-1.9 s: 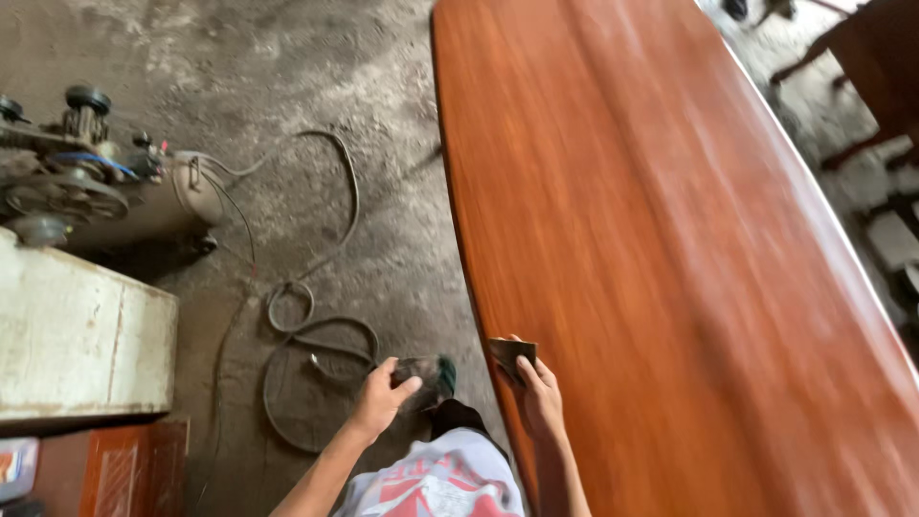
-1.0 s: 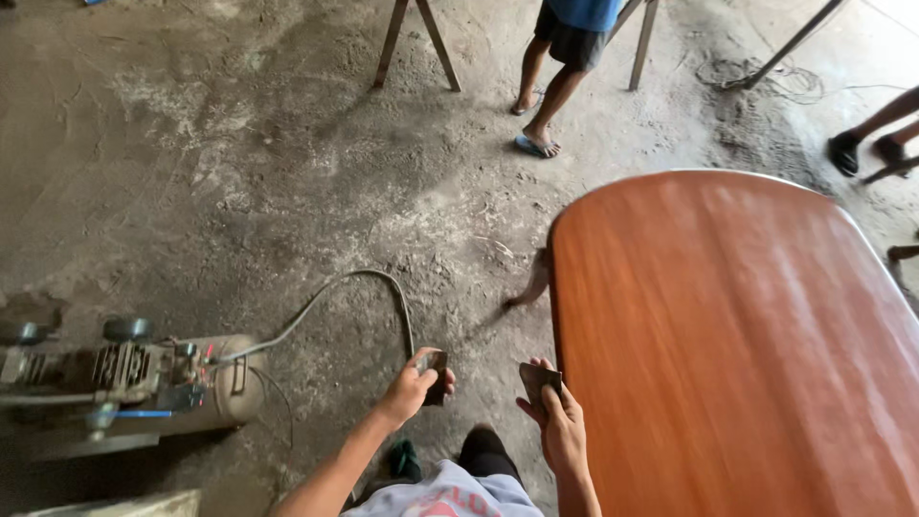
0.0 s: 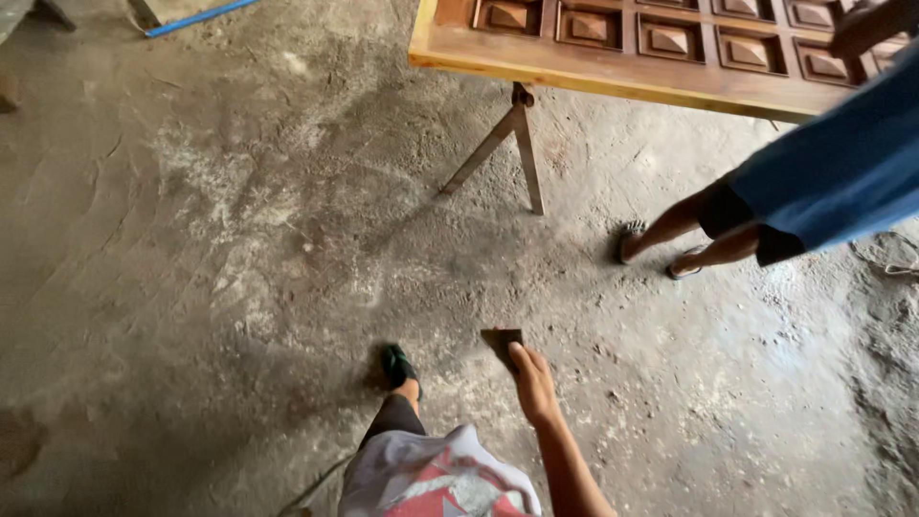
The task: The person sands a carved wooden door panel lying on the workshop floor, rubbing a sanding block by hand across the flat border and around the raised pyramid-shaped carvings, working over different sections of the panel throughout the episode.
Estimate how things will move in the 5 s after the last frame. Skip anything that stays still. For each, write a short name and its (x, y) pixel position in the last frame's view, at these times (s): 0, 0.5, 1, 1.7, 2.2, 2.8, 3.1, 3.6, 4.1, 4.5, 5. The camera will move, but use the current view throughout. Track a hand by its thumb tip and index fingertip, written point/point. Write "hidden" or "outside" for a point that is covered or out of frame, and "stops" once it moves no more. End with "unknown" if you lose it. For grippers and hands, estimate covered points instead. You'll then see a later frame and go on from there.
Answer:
yellow-backed sandpaper sheet: (309, 401) (269, 235) (265, 92) outside outside outside (480, 19) (477, 22) stops
small folded dark sandpaper: (503, 346) (455, 166) (435, 58) (446, 7) (446, 7) outside (425, 46) (437, 5) (426, 47) (424, 50) (432, 10)
right hand: (522, 347)/(505, 343) (455, 170)/(455, 163) (430, 54)/(440, 42) (441, 3)/outside (439, 3)/outside outside/(461, 0) (433, 31)/(433, 45) (434, 8)/(434, 16) (429, 36)/(432, 48) (428, 42)/(436, 51) (434, 22)/(438, 35)

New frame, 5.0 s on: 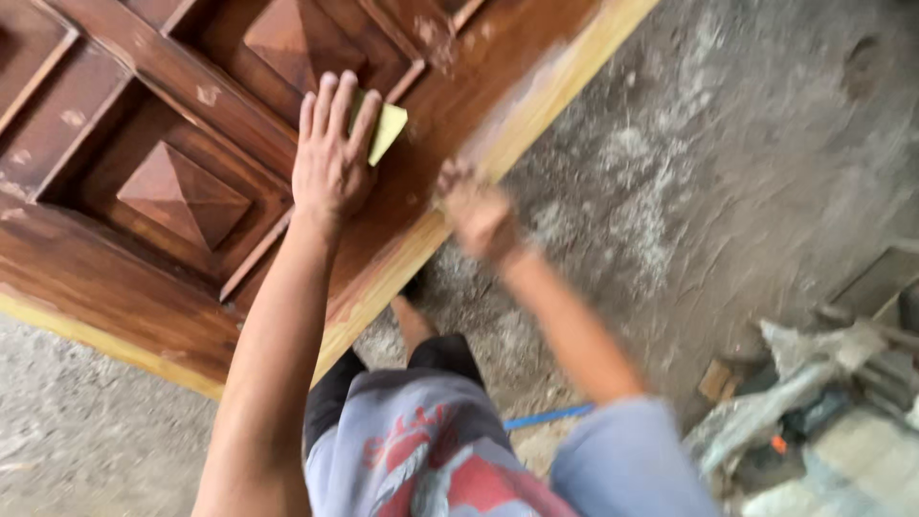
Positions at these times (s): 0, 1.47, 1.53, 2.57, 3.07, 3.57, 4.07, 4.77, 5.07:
yellow-backed sandpaper sheet: (381, 128) (381, 122) (383, 121) (376, 112) (372, 121) (368, 117) (342, 118) (324, 108) (318, 103)
small folded dark sandpaper: (455, 187) (526, 108) (506, 125) (526, 36) (541, 107) (444, 233) (418, 241) (480, 125) (389, 270)
left hand: (359, 142)/(372, 90) (361, 134)/(374, 82) (361, 134)/(375, 84) (359, 117)/(372, 57) (357, 134)/(369, 82) (354, 130)/(364, 80) (344, 117)/(349, 79) (321, 116)/(333, 83) (312, 115)/(320, 81)
right hand: (486, 135)/(482, 117) (492, 135)/(489, 133) (480, 151)/(478, 149) (492, 59)/(502, 26) (536, 108)/(537, 74) (441, 237)/(435, 210) (430, 209)/(427, 194) (461, 152)/(471, 130) (395, 264)/(372, 275)

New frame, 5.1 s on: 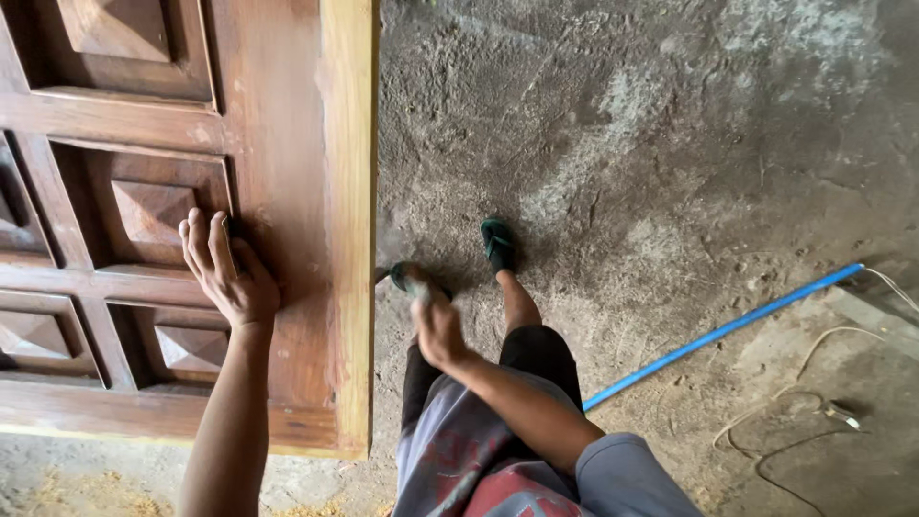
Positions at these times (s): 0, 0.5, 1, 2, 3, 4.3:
yellow-backed sandpaper sheet: (231, 230) (233, 232) (242, 234) (254, 233) (270, 208) (279, 197)
small folded dark sandpaper: (418, 287) (362, 228) (378, 194) outside (384, 193) (409, 33)
left hand: (234, 241)/(220, 214) (232, 239)/(219, 214) (247, 231)/(228, 205) (268, 242)/(234, 208) (277, 222)/(248, 188) (281, 217)/(250, 181)
right hand: (416, 282)/(409, 297) (367, 225)/(361, 186) (371, 180)/(378, 138) outside (387, 165)/(359, 144) (414, 68)/(409, 33)

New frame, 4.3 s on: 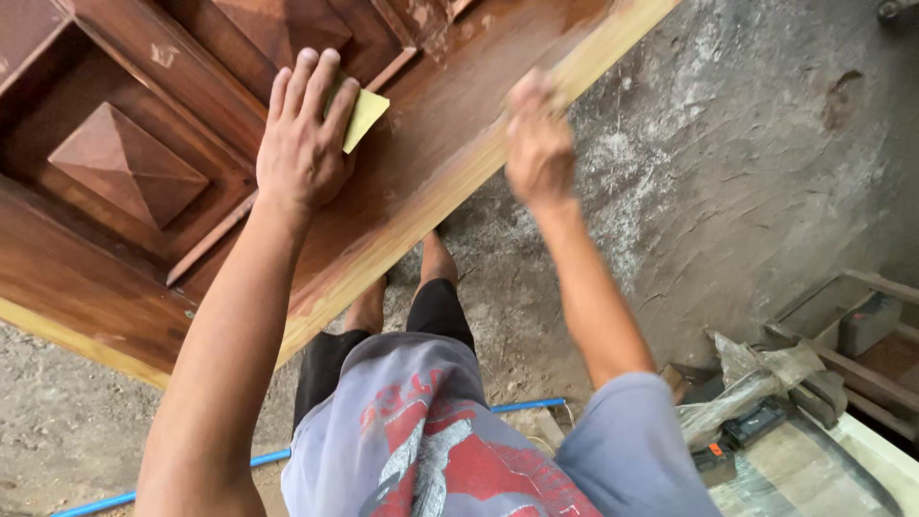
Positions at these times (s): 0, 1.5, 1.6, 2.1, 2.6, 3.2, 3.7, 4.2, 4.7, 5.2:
small folded dark sandpaper: (534, 101) (504, 114) (536, 90) (515, 118) (597, 47) (542, 92) (482, 133) (430, 115) (510, 24) (458, 68)
right hand: (523, 124)/(526, 96) (493, 120)/(509, 86) (514, 103)/(532, 72) (505, 116)/(520, 79) (551, 83)/(565, 68) (500, 108)/(520, 70) (472, 149)/(478, 115) (474, 74)/(448, 53) (479, 28)/(473, 42) (444, 70)/(430, 74)

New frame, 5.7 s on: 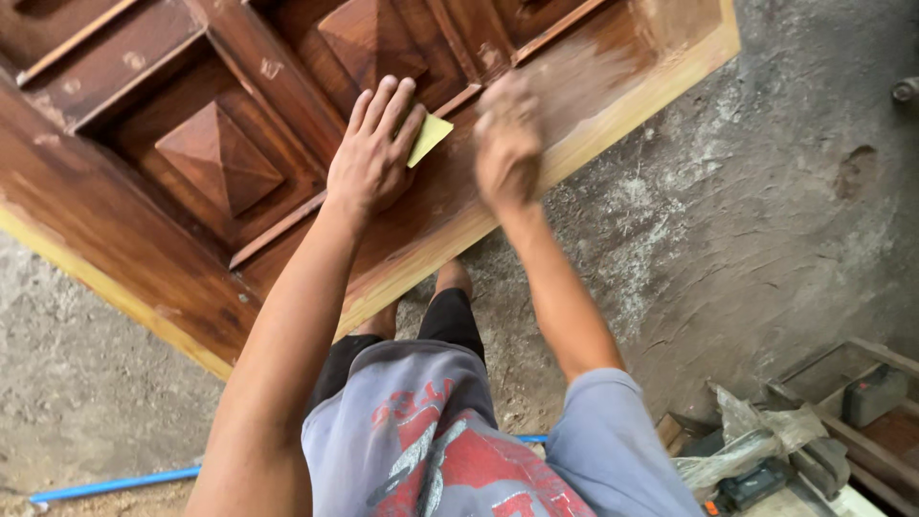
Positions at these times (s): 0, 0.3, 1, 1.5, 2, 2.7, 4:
small folded dark sandpaper: (505, 105) (541, 81) (604, 29) (538, 96) (535, 99) (538, 87) (501, 144)
right hand: (504, 104)/(508, 82) (531, 78)/(531, 65) (568, 62)/(586, 32) (540, 88)/(562, 48) (531, 96)/(533, 63) (538, 86)/(526, 85) (473, 156)/(470, 120)

